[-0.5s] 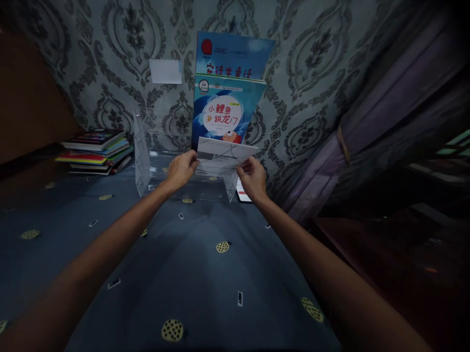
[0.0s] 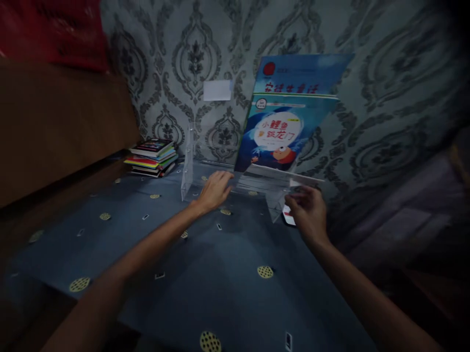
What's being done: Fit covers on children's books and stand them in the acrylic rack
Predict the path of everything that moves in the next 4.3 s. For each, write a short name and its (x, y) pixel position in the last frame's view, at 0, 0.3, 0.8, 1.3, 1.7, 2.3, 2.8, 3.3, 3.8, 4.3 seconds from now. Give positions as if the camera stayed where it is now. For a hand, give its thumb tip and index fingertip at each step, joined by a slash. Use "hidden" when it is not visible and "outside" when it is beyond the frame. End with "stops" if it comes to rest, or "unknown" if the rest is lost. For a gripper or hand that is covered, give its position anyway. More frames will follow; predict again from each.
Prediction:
purple and pink book: (151, 147) (151, 147) (152, 145) (149, 147) (150, 147) (142, 161) (146, 186) (153, 195) (155, 197) (170, 216)
left hand: (229, 185)/(234, 181) (174, 176)/(179, 175) (161, 156)/(157, 147) (147, 156)/(150, 157) (156, 157)/(154, 154) (144, 178)/(147, 177) (154, 196)/(157, 196) (157, 191)/(155, 188) (152, 188)/(147, 183) (156, 206)/(146, 206)
right hand: (285, 195)/(296, 190) (244, 233)/(246, 233) (199, 239)/(201, 245) (200, 239)/(201, 245) (201, 241)/(201, 245) (200, 243)/(201, 247) (200, 245)/(199, 246) (200, 245)/(198, 246) (201, 245)/(198, 247) (212, 239)/(207, 235)

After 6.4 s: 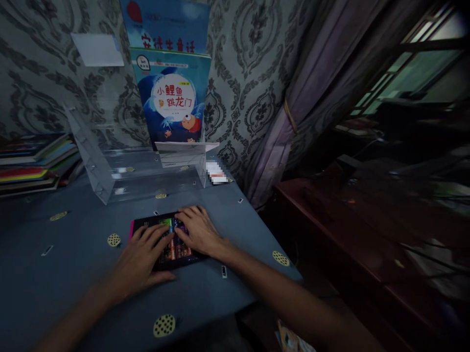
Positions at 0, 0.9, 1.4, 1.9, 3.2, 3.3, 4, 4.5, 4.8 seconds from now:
purple and pink book: (169, 242) (171, 236) (163, 224) (160, 219) (145, 246) stops
left hand: (176, 272)/(176, 235) (171, 261)/(173, 248) (151, 240)/(152, 244) (134, 228)/(134, 238) (182, 230)/(177, 223) (184, 229)/(177, 220) (180, 221)/(175, 225) stops
right hand: (175, 229)/(174, 219) (179, 220)/(177, 220) (199, 193)/(185, 207) (183, 216)/(186, 211) (188, 210)/(186, 214) (189, 209)/(186, 212) (191, 208)/(187, 207) stops

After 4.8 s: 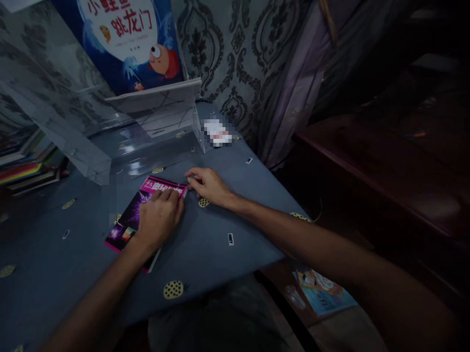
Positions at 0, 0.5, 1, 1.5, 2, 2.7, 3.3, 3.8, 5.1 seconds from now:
left hand: (181, 197)/(176, 200) (180, 196)/(176, 200) (180, 197)/(177, 201) (181, 197)/(178, 201) (180, 197)/(177, 202) (180, 197)/(177, 199) (183, 192)/(178, 197) (183, 192)/(178, 198) (154, 251)/(162, 224)
right hand: (189, 180)/(181, 178) (191, 187)/(186, 191) (190, 186)/(186, 190) (190, 189)/(191, 195) (190, 188)/(189, 192) (191, 189)/(187, 192) (188, 185)/(184, 187) (192, 186)/(186, 189) (184, 201)/(183, 192)

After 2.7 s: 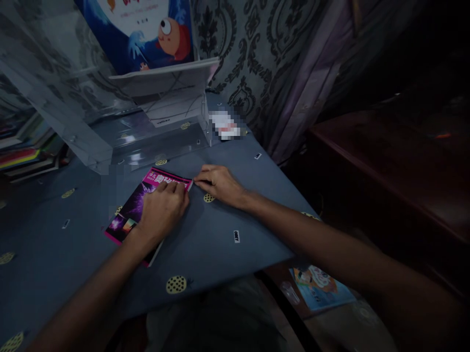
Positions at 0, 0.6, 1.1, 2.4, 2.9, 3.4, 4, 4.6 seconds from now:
left hand: (185, 191)/(181, 193) (188, 186)/(182, 191) (187, 186)/(182, 192) (157, 245)/(165, 218) (166, 248)/(167, 228) (159, 242)/(166, 232) (164, 245)/(166, 236) (159, 244)/(164, 234)
right hand: (195, 183)/(191, 186) (193, 179)/(188, 181) (196, 180)/(191, 183) (189, 195)/(187, 186) (163, 187)/(170, 173) (165, 187)/(169, 173) (175, 213)/(169, 211) (174, 227)/(167, 228)

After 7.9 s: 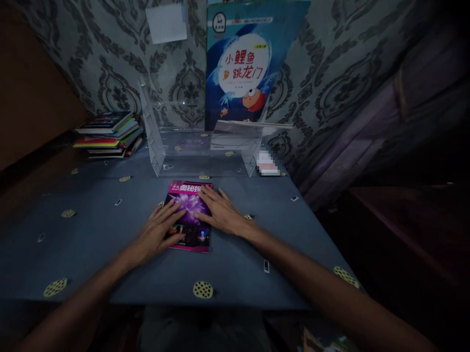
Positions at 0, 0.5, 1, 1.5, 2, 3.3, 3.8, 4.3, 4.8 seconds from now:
purple and pink book: (187, 215) (189, 216) (184, 217) (199, 208) (235, 158) (241, 102) (239, 120) stops
left hand: (182, 232)/(187, 211) (182, 222)/(183, 202) (174, 197)/(173, 192) (187, 190)/(185, 185) (216, 139)/(211, 137) (220, 99)/(215, 94) (216, 115)/(213, 116) (214, 124)/(214, 125) (213, 122)/(213, 124)
right hand: (194, 217)/(195, 194) (193, 255)/(194, 203) (200, 270)/(194, 212) (219, 213)/(219, 197) (255, 155)/(254, 148) (268, 115)/(261, 107) (266, 120)/(258, 114) (264, 125)/(255, 119) (262, 125)/(253, 125)

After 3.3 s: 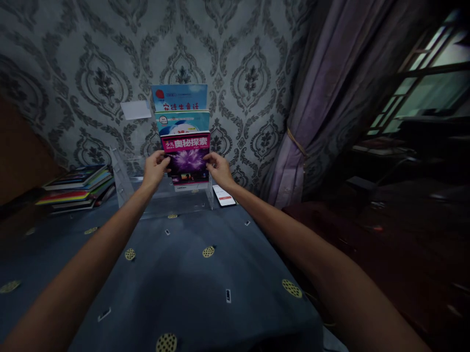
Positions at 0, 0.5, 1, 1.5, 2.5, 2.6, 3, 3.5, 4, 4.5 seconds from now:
purple and pink book: (187, 158) (190, 169) stops
left hand: (171, 158)/(169, 154) (173, 166)/(171, 167) (174, 172)/(174, 172) (172, 171)/(174, 172) stops
right hand: (208, 165)/(202, 161) (208, 168)/(202, 164) (209, 171)/(202, 167) (208, 171)/(202, 171) (209, 178)/(202, 178) (209, 178)/(203, 178) (211, 177)/(204, 176) (211, 171)/(204, 171) stops

